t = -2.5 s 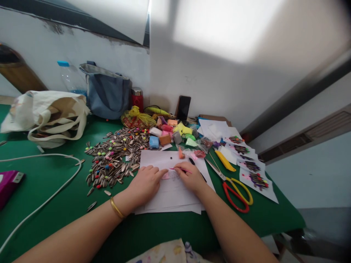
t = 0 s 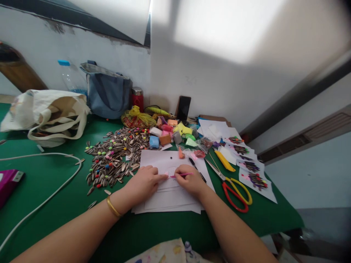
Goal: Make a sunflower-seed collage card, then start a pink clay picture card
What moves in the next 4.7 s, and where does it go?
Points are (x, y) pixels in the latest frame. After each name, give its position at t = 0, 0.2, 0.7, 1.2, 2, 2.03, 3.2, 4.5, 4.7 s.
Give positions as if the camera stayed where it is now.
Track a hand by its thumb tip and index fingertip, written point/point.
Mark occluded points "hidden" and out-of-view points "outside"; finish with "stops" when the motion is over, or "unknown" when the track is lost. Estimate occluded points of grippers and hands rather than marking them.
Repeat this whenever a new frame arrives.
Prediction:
left hand: (158, 180)/(168, 177) (158, 180)/(167, 177) (160, 179)/(167, 177) (159, 179)/(165, 176) (157, 178)/(166, 173) (157, 178)/(166, 173) (157, 179)/(164, 178) (156, 182)/(161, 180) (158, 190)/(161, 190)
right hand: (178, 174)/(176, 178) (177, 174)/(176, 178) (177, 174)/(175, 178) (177, 174)/(175, 178) (176, 173)/(173, 176) (176, 173)/(173, 175) (177, 170)/(174, 172) (180, 172)/(175, 165) (178, 172)/(171, 164)

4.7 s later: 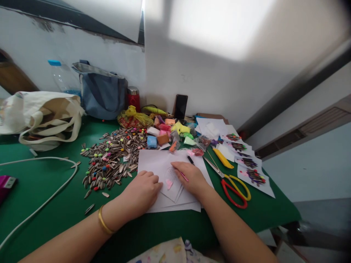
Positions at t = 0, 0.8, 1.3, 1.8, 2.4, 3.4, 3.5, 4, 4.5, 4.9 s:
white card with sketch and pink clay: (168, 178) (165, 171) stops
left hand: (157, 191)/(160, 191) (162, 194)/(168, 190) (159, 193)/(168, 188) stops
right hand: (176, 171)/(170, 164) (179, 168)/(172, 164) (183, 118)/(185, 115) (173, 109)/(184, 109) (173, 110)/(185, 109) (185, 106)/(185, 111) (183, 109)/(184, 112) (179, 115)/(183, 115) (180, 113)/(182, 113) (182, 110)/(183, 112)

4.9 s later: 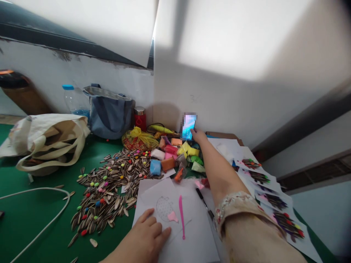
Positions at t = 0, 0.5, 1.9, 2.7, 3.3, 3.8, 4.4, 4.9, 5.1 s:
pink clay sculpting tool: (182, 216) (182, 216) (181, 207) (190, 198) (189, 221) (194, 211) (197, 217) (188, 229) (188, 229)
left hand: (162, 243)/(172, 232) (161, 242)/(171, 233) (162, 244)/(172, 236) (161, 246)/(167, 245) (164, 249)/(174, 242) (164, 247)/(171, 243) stops
right hand: (191, 129)/(192, 130) (194, 134)/(191, 133) (182, 203)/(186, 202) (196, 207)/(189, 193) (190, 218)/(186, 212) (191, 211)/(189, 213) (188, 217)/(186, 218) (180, 230)/(179, 234) (179, 229)/(178, 235)

